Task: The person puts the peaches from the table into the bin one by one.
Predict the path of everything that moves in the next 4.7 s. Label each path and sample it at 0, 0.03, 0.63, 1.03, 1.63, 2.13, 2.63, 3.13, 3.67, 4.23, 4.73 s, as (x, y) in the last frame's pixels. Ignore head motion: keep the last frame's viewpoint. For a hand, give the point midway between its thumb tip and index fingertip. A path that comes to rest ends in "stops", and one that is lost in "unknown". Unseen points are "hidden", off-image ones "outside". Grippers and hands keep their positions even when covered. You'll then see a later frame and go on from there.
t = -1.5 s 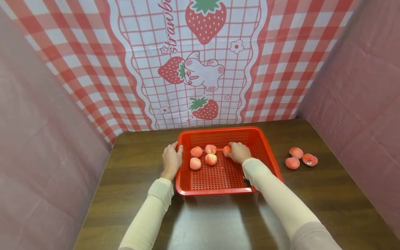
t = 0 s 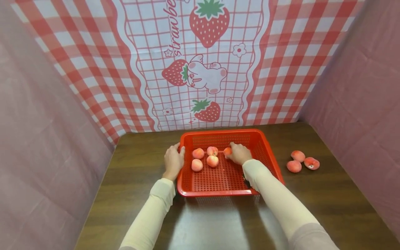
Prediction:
right hand: (231, 150) (231, 150) (233, 144) (236, 139) (246, 133) (257, 131) (275, 134) (288, 142) (293, 154) (292, 161) (293, 164)

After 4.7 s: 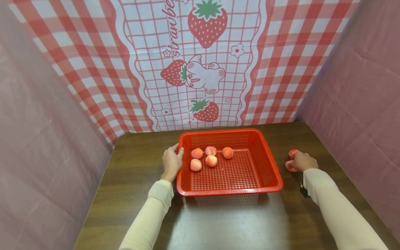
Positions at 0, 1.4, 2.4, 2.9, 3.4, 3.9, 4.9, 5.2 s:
pink peach: (291, 166) (292, 166) (290, 158) (290, 149) (288, 144) (286, 141) (279, 136) (277, 135)
right hand: (291, 163) (290, 163) (291, 154) (291, 146) (289, 140) (288, 138) (281, 133) (279, 132)

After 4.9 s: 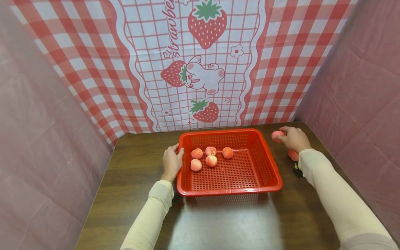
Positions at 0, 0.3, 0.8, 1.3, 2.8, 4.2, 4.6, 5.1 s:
pink peach: (278, 136) (276, 135) (272, 134) (267, 133) (246, 139) (242, 153) stops
right hand: (280, 133) (279, 132) (274, 131) (269, 129) (247, 136) (244, 148) stops

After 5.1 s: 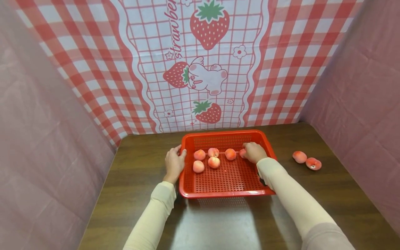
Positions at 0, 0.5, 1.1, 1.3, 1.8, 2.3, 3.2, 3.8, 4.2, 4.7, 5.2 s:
right hand: (246, 150) (246, 148) (246, 145) (245, 143) (247, 138) (253, 134) (269, 133) (282, 135) (291, 137) (296, 142) (300, 146)

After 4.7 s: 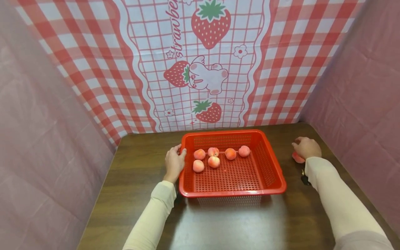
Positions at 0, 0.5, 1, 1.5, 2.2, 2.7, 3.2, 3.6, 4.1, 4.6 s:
pink-orange peach: (298, 158) (298, 158) (299, 156) (299, 156) (298, 157) (299, 156) (299, 153) (298, 148) (292, 141) (285, 135)
right hand: (296, 142) (300, 146) (301, 150) (299, 153) (300, 155) (300, 155) (302, 149) (300, 144) (294, 137) (287, 131)

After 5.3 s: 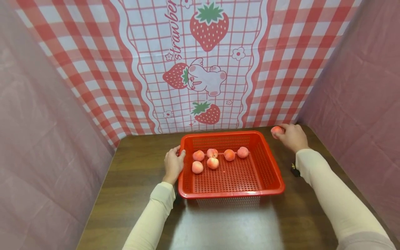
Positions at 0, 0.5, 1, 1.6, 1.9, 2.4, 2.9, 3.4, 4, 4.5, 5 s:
pink-orange peach: (277, 132) (272, 130) (266, 130) (256, 134) (250, 137) (241, 146) (237, 152) (234, 156) (234, 163) stops
right hand: (279, 129) (274, 128) (268, 128) (259, 132) (253, 135) (243, 144) (239, 150) (235, 154) (235, 160) stops

